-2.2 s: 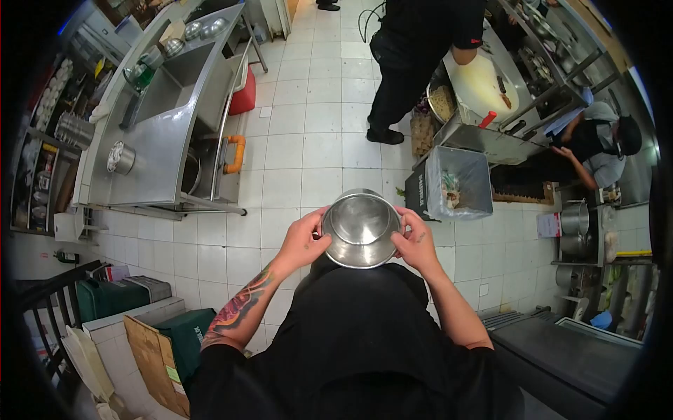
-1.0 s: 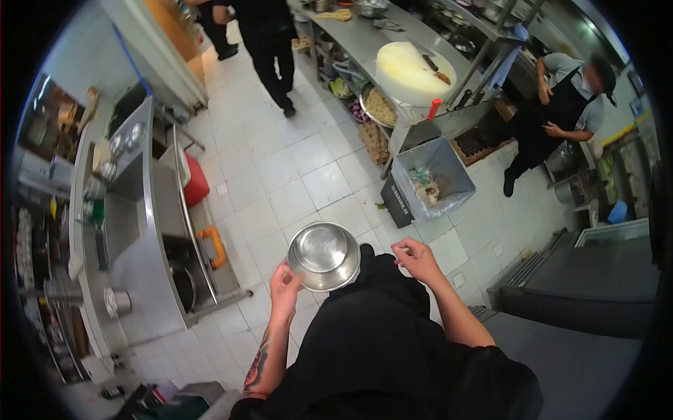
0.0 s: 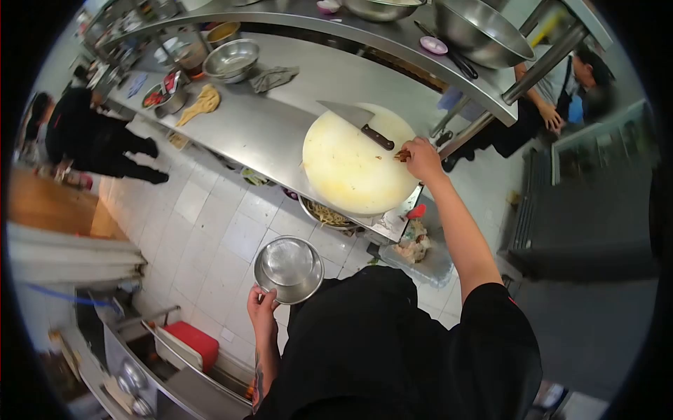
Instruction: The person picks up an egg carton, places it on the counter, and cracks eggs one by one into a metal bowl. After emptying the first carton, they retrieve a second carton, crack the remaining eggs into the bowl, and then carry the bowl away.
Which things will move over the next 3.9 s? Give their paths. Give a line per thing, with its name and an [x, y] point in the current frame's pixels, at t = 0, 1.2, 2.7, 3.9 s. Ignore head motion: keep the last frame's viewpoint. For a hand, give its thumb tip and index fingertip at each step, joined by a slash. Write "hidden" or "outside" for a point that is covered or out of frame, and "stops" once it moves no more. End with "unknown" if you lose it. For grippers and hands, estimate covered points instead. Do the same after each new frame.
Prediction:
small steel bowl: [288, 269] [312, 71] stops
empty cardboard egg tray: hidden hidden [334, 225] [247, 255]
cardboard tray of eggs: hidden hidden [329, 231] [209, 291]
left hand: [272, 288]/[265, 292] [262, 215]/[264, 218] [311, 211]/[317, 204] [207, 255]/[218, 254]
right hand: [410, 153]/[406, 147] [298, 264]/[301, 265] [354, 229]/[353, 226] [264, 304]/[271, 296]

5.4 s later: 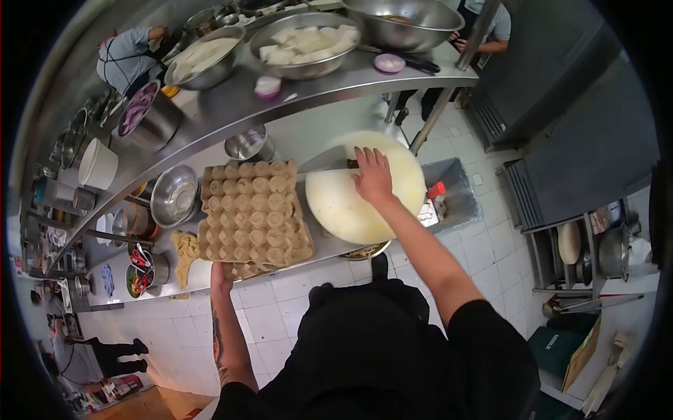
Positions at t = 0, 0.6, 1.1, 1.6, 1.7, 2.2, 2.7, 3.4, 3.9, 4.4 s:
small steel bowl: [248, 144] [248, 144] [248, 144] [248, 144] [248, 144] [248, 144] [248, 144] [368, 143] [413, 160] [409, 159]
cleaver with dark handle: [334, 161] [486, 150] [449, 163] hidden hidden hidden hidden hidden hidden hidden
empty cardboard egg tray: [252, 212] [250, 217] [252, 217] [252, 214] [252, 212] [207, 269] [205, 263] [197, 262] stops
cardboard tray of eggs: [252, 269] [274, 263] [272, 265] [265, 260] [265, 260] [263, 227] stops
left hand: [219, 249]/[228, 243] [223, 265]/[223, 265] [224, 270]/[222, 271] [199, 254]/[197, 249] [209, 243]/[206, 242] [179, 312]/[182, 306] [181, 295]/[187, 293] [203, 277]/[199, 270] [218, 235]/[224, 233] [208, 236]/[225, 236]
right hand: [358, 164]/[359, 147] [501, 157]/[499, 150] [453, 140]/[452, 135] [364, 193]/[360, 185] [311, 229]/[311, 215] [292, 238]/[284, 225] [280, 158]/[278, 153] [383, 172]/[389, 168] [425, 190]/[428, 182] [294, 214]/[302, 218]

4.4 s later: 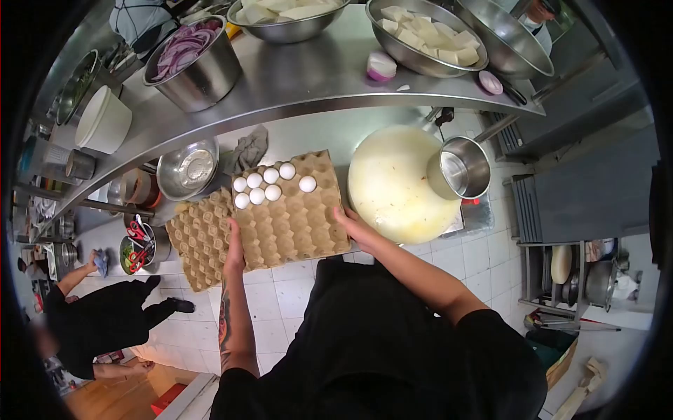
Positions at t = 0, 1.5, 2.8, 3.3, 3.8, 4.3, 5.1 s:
cardboard tray of eggs: [290, 210] [384, 203] stops
white egg: [307, 184] [307, 184] [462, 164] [464, 155] [457, 157] [458, 155] hidden
left hand: [229, 216]/[244, 215] [338, 212]/[345, 202] [335, 212]/[343, 203] [336, 211]/[343, 203] [337, 212]/[345, 203] [336, 212]/[343, 203] [334, 212]/[339, 206]
right hand: [334, 203]/[335, 205] [449, 195]/[431, 194] [497, 162]/[480, 150] [476, 158]/[476, 148] [472, 162]/[475, 149] [474, 163]/[478, 148] [477, 168]/[486, 144]

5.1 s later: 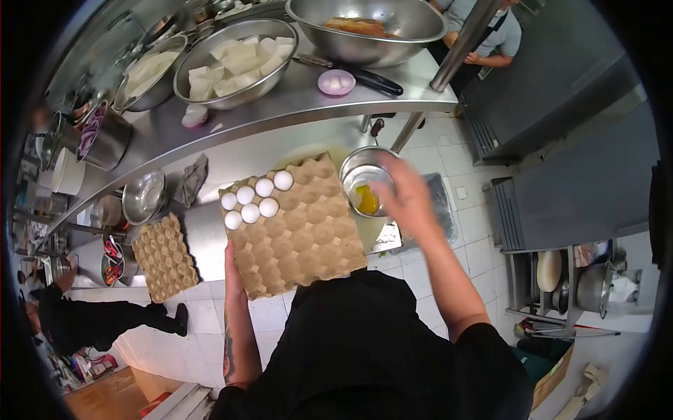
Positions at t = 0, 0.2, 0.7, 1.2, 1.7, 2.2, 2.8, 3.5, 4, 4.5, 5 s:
white egg: [283, 181] [280, 182] [383, 167] [419, 131] [421, 153] [391, 163] [382, 168] hidden hidden hidden hidden
white egg: [268, 207] [268, 207] [268, 207] [268, 207] [268, 207] [268, 207] [268, 207] [268, 207] [337, 183] [425, 145] [397, 160]
right hand: [375, 184]/[383, 155] [286, 189]/[273, 162] [387, 168]/[389, 149] [425, 127]/[421, 121] [430, 145]/[421, 138] [383, 167]/[387, 155] [378, 177]/[382, 160] [322, 208]/[320, 186] [337, 191]/[339, 166] [431, 136]/[423, 131] [392, 162]/[395, 150]

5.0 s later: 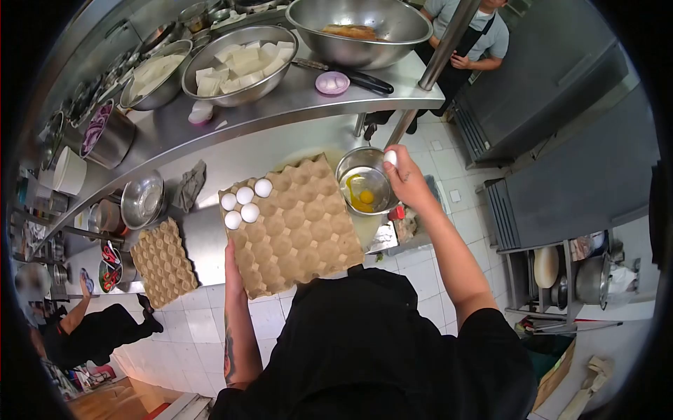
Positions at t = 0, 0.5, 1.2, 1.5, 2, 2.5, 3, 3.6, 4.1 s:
white egg: [263, 188] [263, 188] [259, 184] [292, 180] [410, 134] [395, 152] [378, 164] hidden hidden
white egg: [249, 213] [249, 213] [249, 213] [249, 213] [249, 213] [249, 213] [249, 213] [249, 213] [330, 183]
right hand: [385, 160]/[388, 149] [386, 165]/[394, 150] [265, 197]/[253, 179] [294, 183]/[290, 169] [419, 128]/[417, 124] [390, 151]/[393, 140] [376, 168]/[382, 153] [289, 210]/[285, 192] [332, 184]/[328, 166]

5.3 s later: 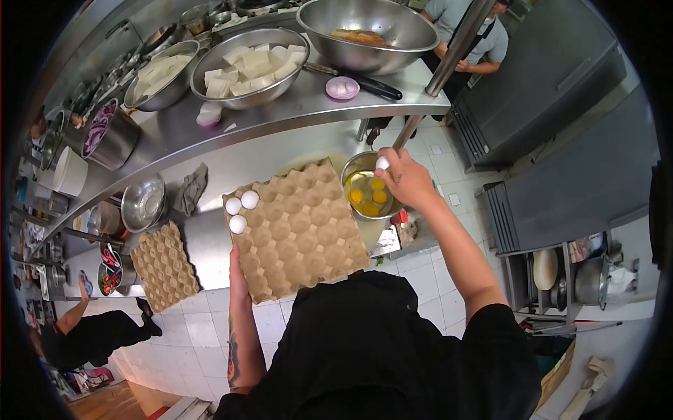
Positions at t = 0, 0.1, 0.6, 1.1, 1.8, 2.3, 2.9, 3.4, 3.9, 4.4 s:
white egg: [249, 199] [249, 199] [249, 199] [273, 188] [416, 156] [387, 167] hidden hidden hidden hidden
white egg: [238, 224] [238, 224] [238, 224] [238, 224] [238, 224] [238, 224] [238, 224] [238, 223] [409, 146] [397, 165]
right hand: [379, 166]/[386, 152] [377, 173]/[384, 158] [371, 179]/[378, 161] [275, 197]/[269, 176] [418, 149]/[411, 143] [384, 169]/[387, 157] [418, 177]/[424, 161] [245, 229]/[239, 214] [421, 138]/[416, 133] [393, 164]/[396, 153]

